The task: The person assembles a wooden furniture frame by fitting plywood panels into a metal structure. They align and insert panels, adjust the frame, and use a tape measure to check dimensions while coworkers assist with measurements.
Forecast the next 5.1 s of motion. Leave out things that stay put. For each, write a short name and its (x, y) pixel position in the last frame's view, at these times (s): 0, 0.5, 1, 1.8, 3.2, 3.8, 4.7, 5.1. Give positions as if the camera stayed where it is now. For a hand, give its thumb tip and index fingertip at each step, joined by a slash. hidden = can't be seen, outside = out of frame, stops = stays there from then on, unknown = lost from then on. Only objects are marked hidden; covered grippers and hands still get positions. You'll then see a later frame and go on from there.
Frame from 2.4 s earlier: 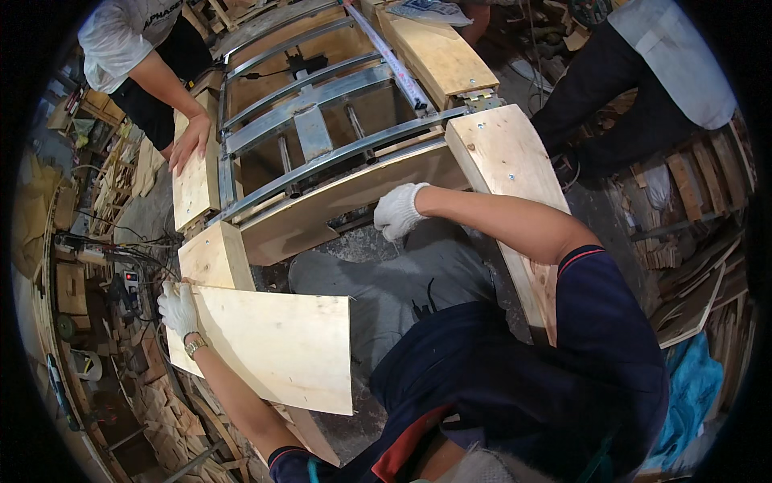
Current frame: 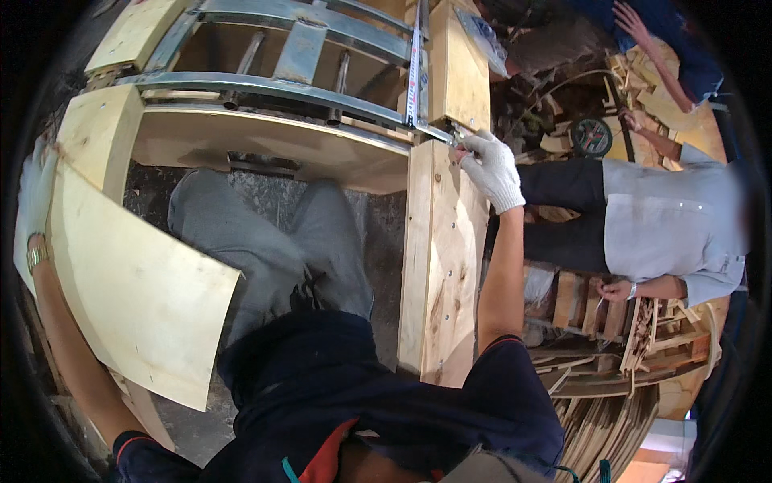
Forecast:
light rectangular plywood panel: hidden hidden (73, 364) (88, 343) (118, 287) (109, 287) (108, 280) (111, 277)
right hand: (461, 156)/(460, 149) (455, 178)/(449, 171) (455, 185)/(444, 157) (359, 314)/(349, 285) (305, 264)/(312, 253) (307, 253)/(313, 245) stops

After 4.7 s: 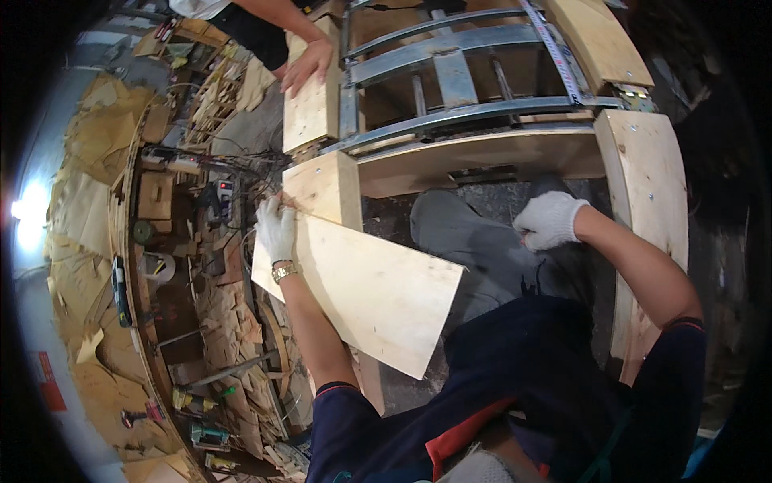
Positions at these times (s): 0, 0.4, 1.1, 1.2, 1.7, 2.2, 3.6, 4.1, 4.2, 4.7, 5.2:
light rectangular plywood panel: (356, 287) (358, 285) (347, 287) (349, 287) (360, 259) (363, 253) (372, 270) (370, 269) (372, 269) (366, 272) (364, 278)

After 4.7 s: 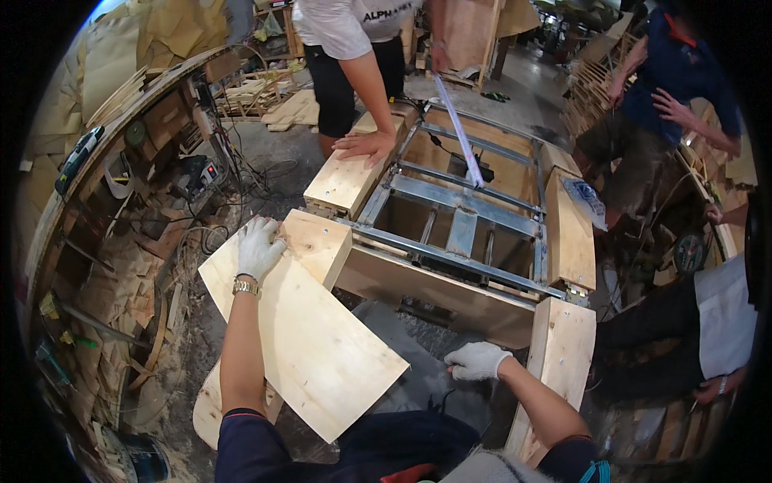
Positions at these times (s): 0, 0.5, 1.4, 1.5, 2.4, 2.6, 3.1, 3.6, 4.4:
light rectangular plywood panel: (298, 332) (291, 336) (276, 335) (276, 335) (290, 336) (297, 331) (300, 331) (292, 342) (293, 330)
left hand: (281, 241)/(276, 225) (272, 238)/(270, 221) (266, 233)/(259, 225) (267, 234)/(259, 225) (274, 241)/(268, 231) (282, 239)/(274, 230) (281, 237)/(272, 226) (275, 244)/(266, 237) (248, 225)/(230, 221)
right hand: (454, 372)/(451, 368) (448, 372)/(445, 367) (445, 373)/(444, 368) (444, 374)/(444, 368) (448, 373)/(445, 367) (451, 374)/(448, 370) (453, 374)/(449, 367) (447, 373)/(448, 369) (574, 287)/(583, 275)

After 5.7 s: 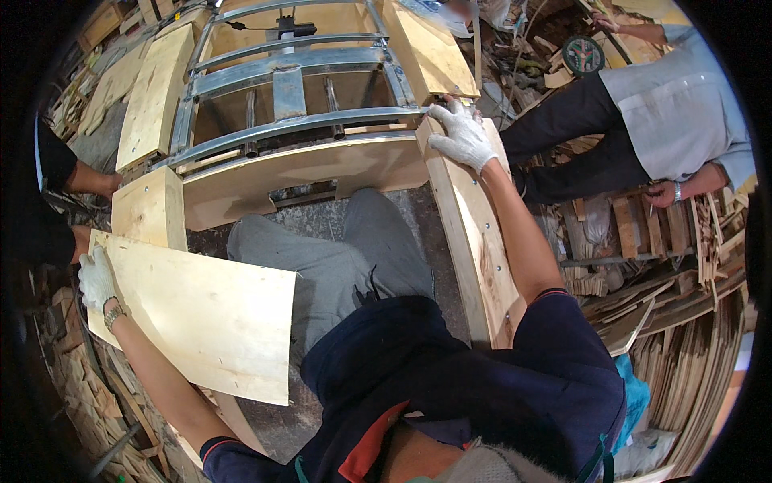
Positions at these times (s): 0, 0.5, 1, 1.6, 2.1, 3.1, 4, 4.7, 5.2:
light rectangular plywood panel: (197, 314) (190, 319) (186, 323) (191, 333) (187, 315) (224, 228) (299, 106) (296, 100) (293, 95)
left hand: (97, 247)/(84, 256) (95, 249)/(83, 260) (95, 249)/(86, 263) (98, 259)/(84, 269) (92, 256)/(89, 274) (94, 276)/(102, 285) (175, 184)/(166, 151) (158, 183)/(162, 167) (161, 167)/(157, 154)
right hand: (430, 140)/(431, 112) (420, 124)/(437, 107) (336, 254)/(336, 228) (326, 340)/(316, 321) (282, 321)/(291, 325) (340, 218)/(349, 204) (426, 112)/(427, 111) (415, 106)/(426, 117) (423, 107)/(427, 111)

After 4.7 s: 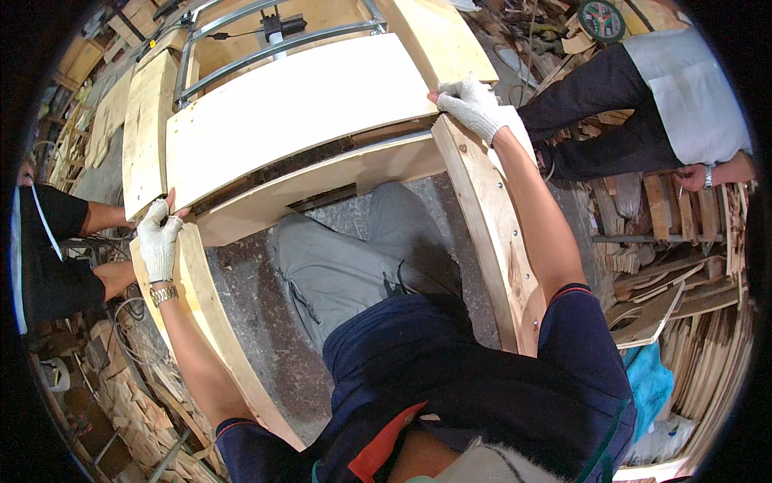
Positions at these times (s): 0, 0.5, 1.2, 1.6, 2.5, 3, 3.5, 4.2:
light rectangular plywood panel: (297, 111) (292, 108) (286, 107) (281, 107) (302, 103) (301, 109) (296, 106) (292, 109)
left hand: (174, 217)/(175, 200) (173, 203)/(166, 189) (187, 182)/(182, 194) (189, 180)/(184, 191) (169, 193)/(167, 197) (167, 192)/(164, 212) (168, 196)/(166, 200) (175, 193)/(167, 195)
right hand: (428, 98)/(442, 107) (437, 98)/(442, 100) (445, 89)/(461, 103) (443, 88)/(464, 102) (428, 97)/(438, 99) (427, 100)/(431, 99) (428, 103)/(434, 104) (435, 98)/(440, 98)

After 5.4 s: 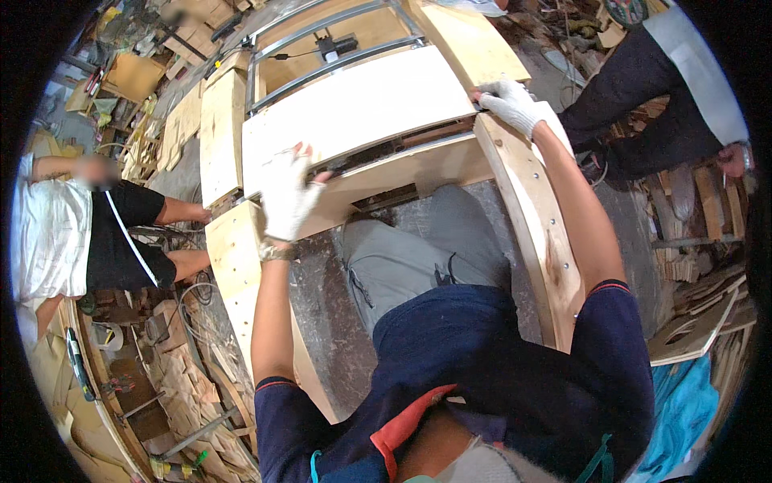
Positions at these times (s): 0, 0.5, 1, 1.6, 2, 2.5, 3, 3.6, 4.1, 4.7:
left hand: (321, 174)/(306, 146) (345, 163)/(337, 129) (345, 146)/(342, 128) (343, 153)/(340, 131) (345, 146)/(344, 127) (343, 154)/(335, 131) (338, 158)/(329, 139) (351, 145)/(345, 130) (354, 143)/(348, 130) (358, 143)/(351, 128)
right hand: (477, 97)/(477, 93) (473, 98)/(470, 94) (473, 98)/(476, 91) (472, 111)/(473, 103) (500, 77)/(488, 74) (491, 73)/(480, 78) (425, 63)/(422, 56) (412, 55)/(412, 48) (414, 53)/(416, 51) (418, 53)/(420, 47)

